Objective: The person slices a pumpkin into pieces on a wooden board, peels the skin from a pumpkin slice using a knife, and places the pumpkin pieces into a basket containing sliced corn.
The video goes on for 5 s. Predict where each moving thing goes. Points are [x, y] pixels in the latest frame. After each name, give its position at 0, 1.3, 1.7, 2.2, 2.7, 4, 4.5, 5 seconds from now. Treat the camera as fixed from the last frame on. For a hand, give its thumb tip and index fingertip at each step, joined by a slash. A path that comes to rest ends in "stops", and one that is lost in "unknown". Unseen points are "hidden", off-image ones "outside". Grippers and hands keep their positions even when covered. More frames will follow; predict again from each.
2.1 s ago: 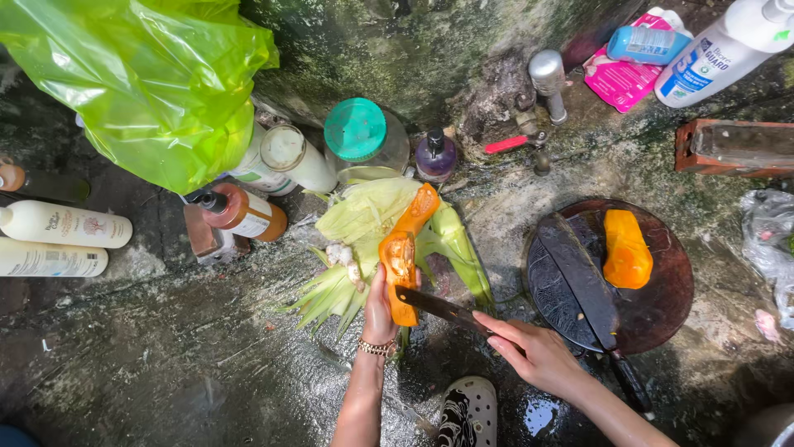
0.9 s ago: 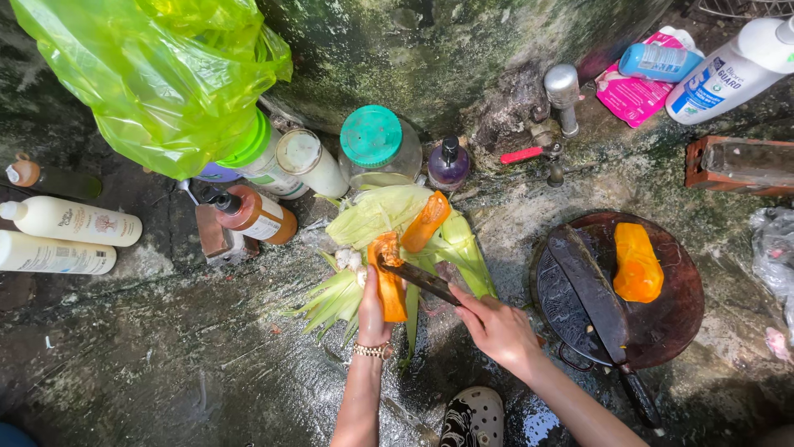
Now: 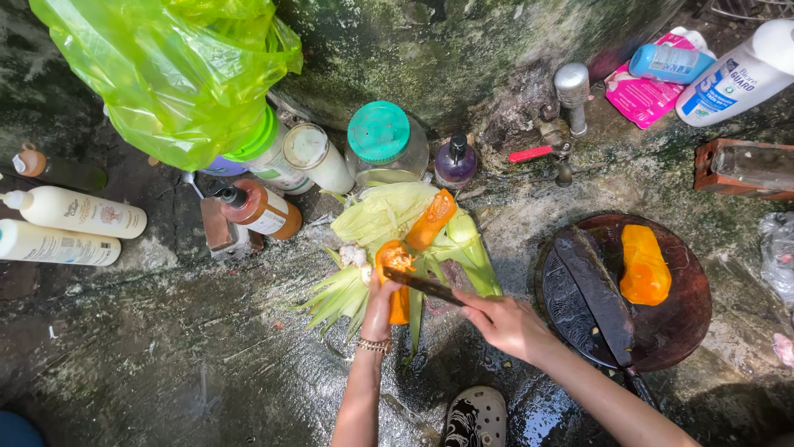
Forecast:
peeled pumpkin quarter: [396, 279] [383, 279] [375, 273] [375, 279] [369, 275] [396, 300] [365, 286] [393, 282]
small knife with wooden handle: [449, 294] [444, 286] [428, 299] [443, 284] [424, 303] hidden [456, 285] [456, 285]
left hand: [399, 282]/[391, 256] [383, 281]/[378, 265] [374, 272]/[382, 276] [375, 281]/[372, 270] [363, 274]/[373, 279] [389, 275]/[382, 266] [353, 263]/[355, 264] [371, 269]/[380, 260]
right hand: [469, 314]/[459, 299] [453, 302]/[444, 284] [433, 306]/[429, 299] [446, 296]/[441, 277] [432, 304]/[422, 316] [410, 274]/[414, 241] [402, 268]/[410, 287] [404, 264]/[399, 258]

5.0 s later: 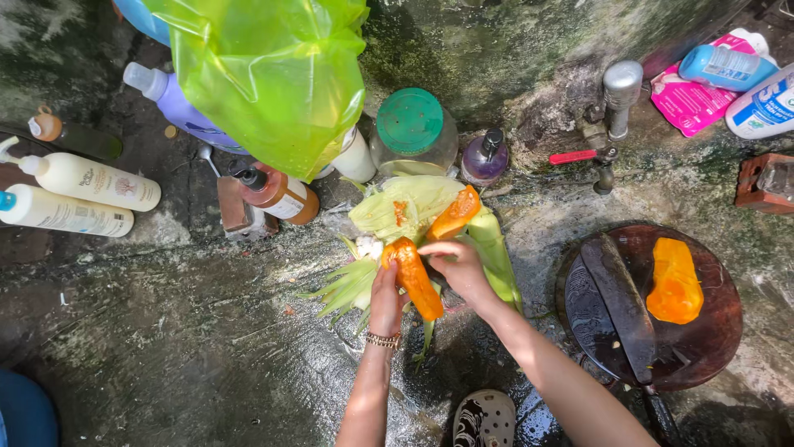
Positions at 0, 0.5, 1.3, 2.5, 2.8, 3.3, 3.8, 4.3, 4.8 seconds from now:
peeled pumpkin quarter: [413, 278] [426, 273] [459, 297] [418, 283] [421, 292] [442, 299] [452, 299] [446, 307] [446, 312]
small knife with wooden handle: [478, 287] [478, 287] [478, 287] [453, 353] [453, 366] [456, 364] [450, 345] [456, 337] [452, 331]
left hand: [392, 264]/[401, 255] [417, 275]/[403, 256] [450, 283]/[458, 270] [406, 274]/[422, 257] [401, 270]/[426, 250] [421, 260]/[467, 256] [420, 265]/[472, 259] [408, 270]/[465, 261] [400, 275]/[469, 267]
right hand: [426, 261]/[421, 255] [451, 288]/[440, 283] [501, 313]/[480, 309] [475, 376]/[463, 346] [478, 391]/[463, 358] [475, 386]/[461, 351] [456, 367]/[456, 322] [463, 361]/[468, 314] [461, 352]/[465, 307]

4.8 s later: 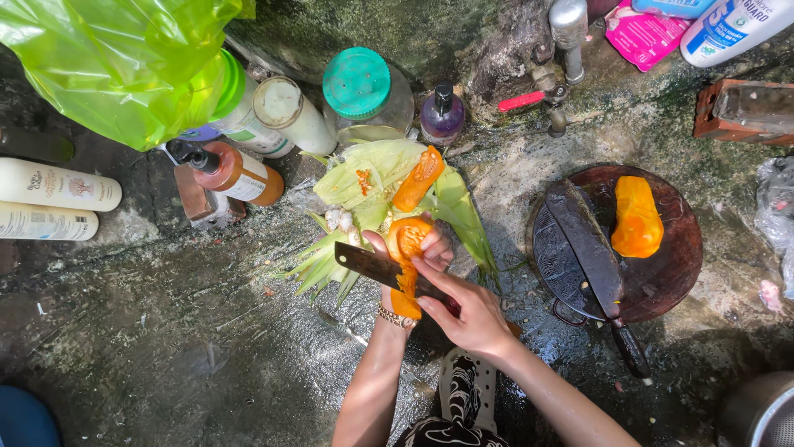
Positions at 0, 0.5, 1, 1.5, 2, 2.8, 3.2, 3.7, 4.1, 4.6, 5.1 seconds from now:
peeled pumpkin quarter: [406, 264] [402, 270] [422, 243] [416, 235] [352, 214] [357, 177] [360, 197] stops
peeled pumpkin quarter: [418, 179] [418, 179] [418, 179] [418, 179] [418, 179] [418, 179] [430, 161] [402, 190] [349, 181] [382, 209] [390, 223]
small knife with wooden handle: [409, 282] [414, 265] [416, 243] [442, 215] [454, 192] [433, 203] [478, 247] [483, 246] [474, 247] [444, 251] [450, 249]
left hand: [358, 234]/[425, 217] [369, 228]/[428, 222] [428, 268]/[431, 247] [426, 252]/[432, 231] [364, 237]/[364, 222] [370, 208]/[351, 196] [433, 188]/[408, 171] [411, 207]/[400, 186] [365, 201]/[361, 182] [363, 208]/[381, 191] [375, 218]/[400, 221]
right hand: [420, 301]/[419, 257] [422, 267]/[410, 273] [429, 258]/[421, 241] [446, 231]/[451, 203] [459, 176]/[453, 204] [437, 189]/[429, 222] [482, 239]/[465, 241] [489, 251]/[474, 245] [463, 250]/[461, 225] [460, 268]/[447, 248] [452, 261]/[444, 243]

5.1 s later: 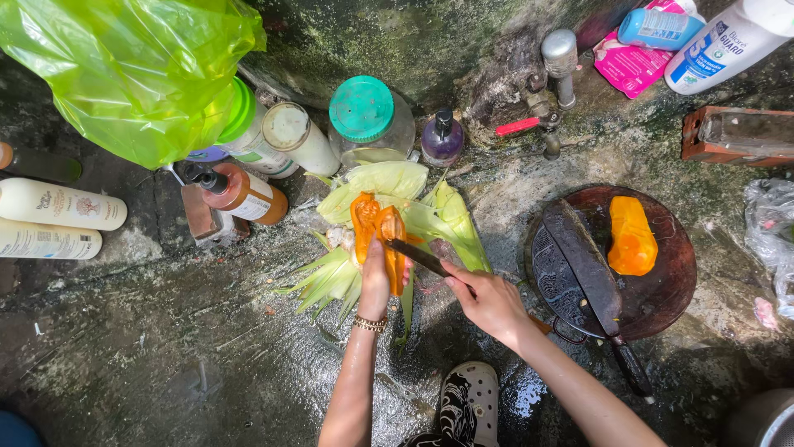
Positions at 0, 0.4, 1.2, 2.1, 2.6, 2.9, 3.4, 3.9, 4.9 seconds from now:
peeled pumpkin quarter: [392, 248] [391, 247] [397, 244] [402, 248] [399, 245] [388, 238] [362, 220] [355, 219] [368, 222]
small knife with wooden handle: [449, 272] [449, 271] [445, 241] [444, 282] [448, 302] [441, 292] [429, 294] [432, 267] [454, 247]
left hand: [376, 241]/[401, 244] [371, 236]/[398, 247] [402, 258]/[389, 225] [388, 230]/[421, 215] [386, 228]/[406, 201] [375, 223]/[395, 207] [345, 217]/[351, 195] [340, 213]/[344, 190] [350, 215]/[363, 193]
right hand: [451, 284]/[443, 265] [449, 277]/[442, 266] [426, 242]/[431, 248] [464, 301]/[454, 262] [468, 319]/[450, 297] [455, 312]/[439, 287] [430, 282]/[430, 308] [434, 286]/[423, 259] [446, 255]/[457, 228]

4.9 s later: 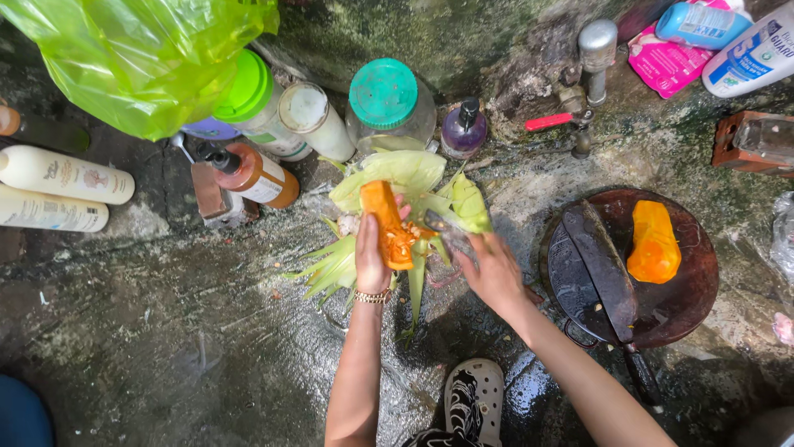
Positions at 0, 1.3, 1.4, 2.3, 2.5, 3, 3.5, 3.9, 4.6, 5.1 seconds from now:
peeled pumpkin quarter: [378, 213] [378, 213] [378, 213] [378, 213] [378, 213] [378, 213] [378, 213] [378, 213] [428, 253] [578, 220]
peeled pumpkin quarter: [387, 225] [365, 230] [361, 229] [363, 219] [364, 219] [364, 223] [434, 258] [509, 273] [478, 267] [582, 191]
red tap handle: [548, 122] [548, 122] [548, 122] [548, 122] [548, 122] [548, 122] [548, 122] [548, 122] [548, 122] [580, 113]
left hand: [366, 215]/[379, 192] [354, 226]/[362, 207] [353, 225]/[359, 206] [353, 213]/[356, 197] [355, 214]/[358, 198] [339, 216]/[347, 197] [425, 237]/[420, 219] [364, 247]/[355, 234] [404, 248]/[408, 251] [585, 134]/[578, 112]
right hand: [462, 257]/[475, 230] [385, 249]/[379, 245] [382, 258]/[377, 251] [392, 249]/[387, 243] [391, 255]/[392, 256] [405, 232]/[406, 227] [431, 278]/[427, 250] [507, 293]/[500, 270] [473, 278]/[460, 249] [560, 208]/[558, 193]

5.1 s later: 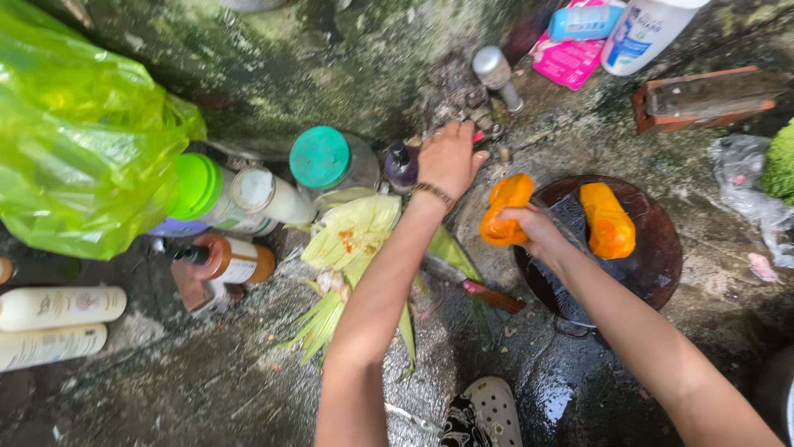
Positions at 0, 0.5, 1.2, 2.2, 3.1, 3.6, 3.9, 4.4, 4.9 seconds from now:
peeled pumpkin quarter: [500, 227] [494, 195] [507, 184] [504, 202] [486, 186] [530, 201] [535, 214] [469, 268] [513, 272]
peeled pumpkin quarter: [514, 196] [512, 169] [505, 174] [479, 193] [497, 170] [536, 205] [527, 262] [453, 308] [488, 321]
large dark cleaver: [573, 236] [573, 236] [573, 236] [573, 236] [573, 236] [573, 236] [573, 236] [563, 283] [512, 269]
red tap handle: [476, 137] [487, 183] [487, 183] [487, 183] [487, 183] [456, 153] stops
left hand: [482, 154]/[469, 139] [470, 184]/[467, 206] [475, 176]/[507, 181] [490, 211]/[497, 208] [483, 194]/[481, 176] [450, 163]/[426, 159] [506, 241]/[530, 247] [452, 286]/[460, 287] [488, 293]/[487, 297]
right hand: [500, 217]/[496, 204] [497, 188]/[491, 182] [497, 191]/[504, 178] [509, 178]/[513, 182] [476, 190]/[500, 159] [525, 227]/[537, 175] [529, 248]/[537, 205] [602, 371]/[610, 333] [551, 338]/[556, 295]

